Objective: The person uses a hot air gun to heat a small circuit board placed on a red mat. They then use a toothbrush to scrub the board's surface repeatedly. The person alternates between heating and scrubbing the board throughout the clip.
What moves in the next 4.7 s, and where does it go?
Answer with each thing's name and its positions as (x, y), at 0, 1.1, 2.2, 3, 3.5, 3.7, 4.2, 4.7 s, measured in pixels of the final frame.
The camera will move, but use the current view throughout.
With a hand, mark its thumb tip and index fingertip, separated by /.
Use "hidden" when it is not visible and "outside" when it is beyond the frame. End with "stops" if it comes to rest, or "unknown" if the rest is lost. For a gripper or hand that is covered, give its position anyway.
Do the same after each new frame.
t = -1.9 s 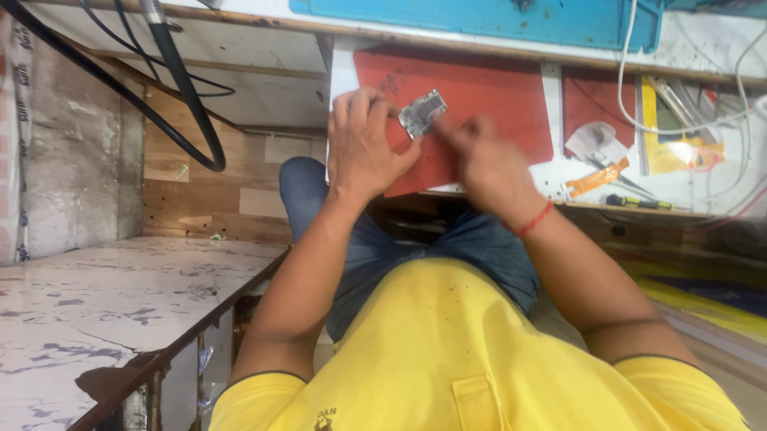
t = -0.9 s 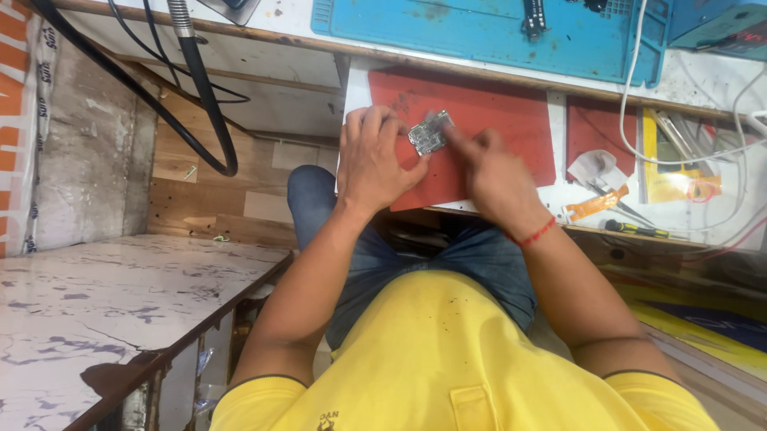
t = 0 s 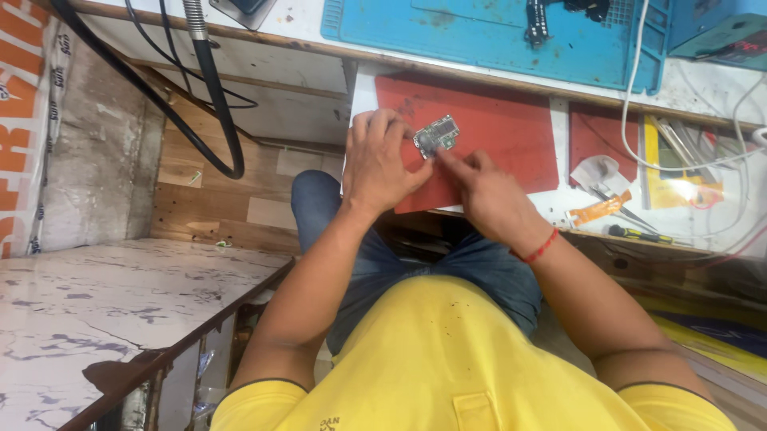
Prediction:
toothbrush: (430, 144) (445, 108) (434, 138) (443, 114) (434, 120) (440, 106) (430, 131) (425, 141)

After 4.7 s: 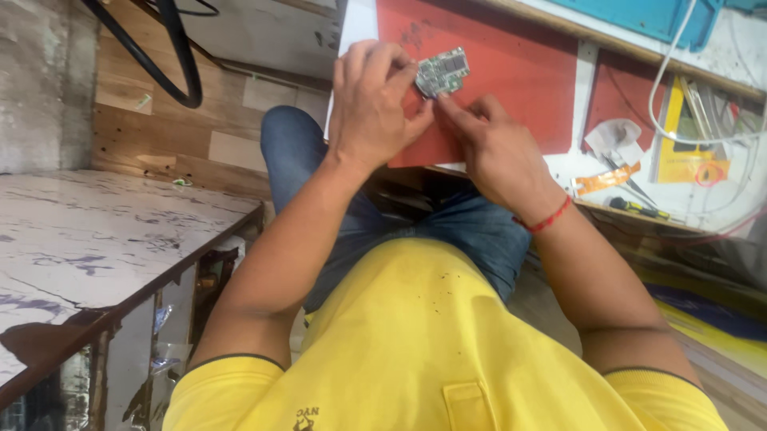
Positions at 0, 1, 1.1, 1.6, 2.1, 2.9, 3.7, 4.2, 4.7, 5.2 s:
toothbrush: (431, 85) (424, 76) (445, 77) (452, 70) (468, 45) (454, 78) (450, 71) (446, 95) (444, 90) (450, 88)
small green circuit board: (441, 73) (446, 65) (444, 72) (441, 76) (445, 77) (448, 76) (441, 83) (434, 103) (433, 106) (435, 113)
left hand: (425, 99)/(413, 67) (429, 100)/(417, 58) (431, 103)/(419, 60) (434, 107)/(410, 69) (436, 110)/(411, 76) (436, 106)/(412, 76) (438, 107)/(414, 77) (426, 135)/(402, 99) (428, 137)/(404, 104) (429, 139)/(406, 108)
right hand: (487, 125)/(456, 85) (471, 132)/(441, 85) (484, 122)/(460, 75) (480, 124)/(455, 80) (489, 125)/(464, 81) (493, 132)/(466, 82) (477, 131)/(457, 93) (477, 147)/(453, 102) (479, 142)/(453, 101) (482, 139)/(463, 99)

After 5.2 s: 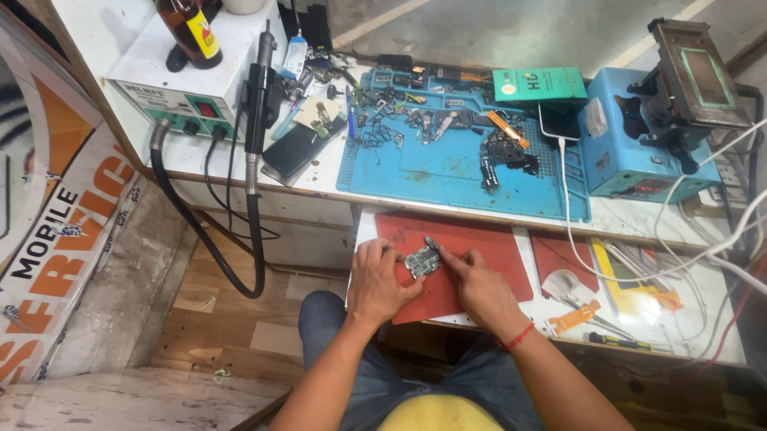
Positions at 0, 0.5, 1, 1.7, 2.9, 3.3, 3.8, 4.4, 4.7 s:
toothbrush: (433, 244) (431, 245) (430, 250) (429, 251) (412, 230) (429, 248) (433, 227) (427, 254) (435, 243)
small green circuit board: (422, 262) (424, 255) (425, 256) (426, 251) (424, 236) (427, 245) stops
left hand: (420, 280)/(401, 260) (423, 275)/(403, 256) (425, 276)/(406, 253) (422, 268)/(405, 252) (417, 263)/(402, 243) stops
right hand: (463, 278)/(443, 251) (455, 283)/(436, 255) (452, 292)/(435, 252) (468, 273)/(443, 246) (445, 275)/(422, 243) (460, 272)/(436, 246) (458, 270)/(435, 243) (456, 278)/(433, 247) (466, 275)/(445, 244)

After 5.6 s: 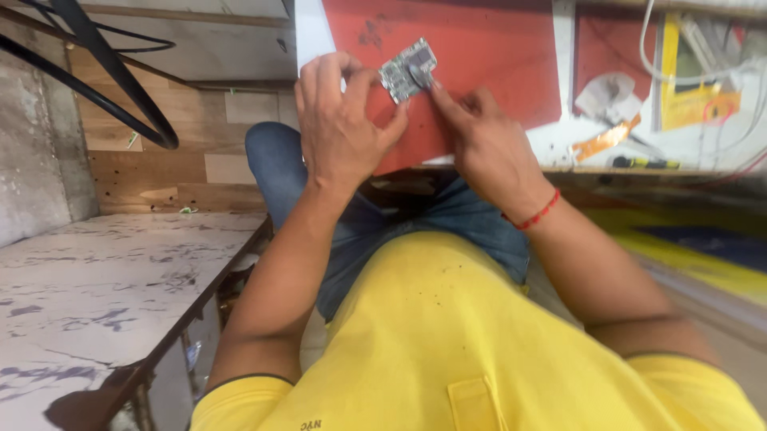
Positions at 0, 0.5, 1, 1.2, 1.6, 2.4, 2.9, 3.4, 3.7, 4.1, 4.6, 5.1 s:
toothbrush: (421, 77) (416, 82) (420, 81) (410, 89) (424, 66) (439, 75) (429, 54) (409, 74) (426, 85) (423, 85) (425, 104) (424, 94)
small green circuit board: (407, 71) (418, 73) (417, 85) (417, 75) (411, 75) (417, 83) (411, 87) (412, 64) (418, 87) (426, 88) (429, 93) (430, 72)
left hand: (401, 102)/(375, 78) (411, 101)/(388, 72) (409, 112)/(381, 88) (408, 107)/(384, 87) (408, 112)/(388, 80) (404, 117)/(382, 90) (405, 110)/(378, 77) (408, 107)/(376, 63) (410, 114)/(382, 77) (417, 122)/(392, 92) (419, 126)/(394, 94) (424, 112)/(397, 72)
right hand: (458, 114)/(432, 69) (465, 110)/(437, 77) (464, 113)/(430, 77) (458, 117)/(431, 82) (470, 133)/(435, 87) (475, 132)/(442, 89) (470, 116)/(436, 78) (452, 120)/(420, 79) (476, 120)/(441, 81) (479, 127)/(441, 89) (479, 140)/(443, 100) (478, 130)/(447, 84)

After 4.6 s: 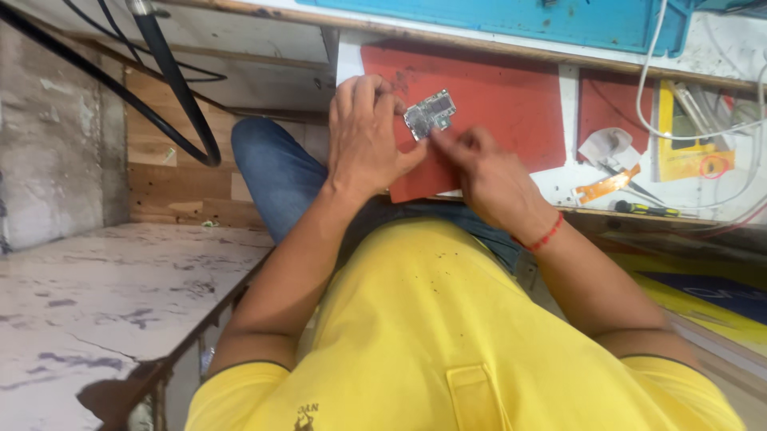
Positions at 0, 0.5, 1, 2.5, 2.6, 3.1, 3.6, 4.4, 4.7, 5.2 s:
toothbrush: (425, 125) (426, 116) (425, 115) (410, 109) (414, 88) (406, 88) (418, 99) (426, 96) (399, 105) (397, 88)
small green circuit board: (429, 114) (430, 96) (429, 95) (404, 113) (404, 113) (395, 114) (395, 113) (393, 103) (388, 100) (388, 110)
left hand: (420, 144)/(397, 113) (424, 131)/(401, 95) (423, 128)/(400, 88) (412, 171)/(385, 121) (403, 144)/(375, 94) (394, 134)/(369, 107) (393, 140)/(370, 106) (389, 137)/(362, 110) (385, 137)/(365, 101) (383, 135)/(364, 102)
right hand: (474, 159)/(442, 121) (474, 151)/(446, 107) (466, 147)/(440, 102) (460, 131)/(423, 101) (456, 133)/(422, 101) (454, 137)/(417, 104) (449, 158)/(419, 121) (455, 148)/(435, 105) (441, 146)/(413, 105) (442, 153)/(409, 112)

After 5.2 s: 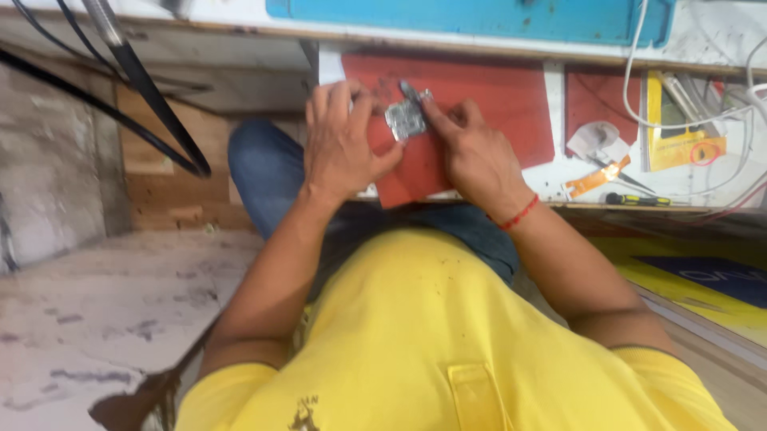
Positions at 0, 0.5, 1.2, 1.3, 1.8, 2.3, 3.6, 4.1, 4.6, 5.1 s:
toothbrush: (411, 93) (416, 102) (427, 115) (425, 106) (428, 116) (415, 128) stops
small green circuit board: (407, 117) (405, 116) (414, 126) (416, 112) (420, 124) (417, 129) (420, 125) (421, 122) (425, 123) (427, 126)
left hand: (399, 141)/(380, 109) (400, 146)/(376, 119) (403, 151)/(381, 118) (404, 152)/(384, 116) (410, 156)/(388, 123) stops

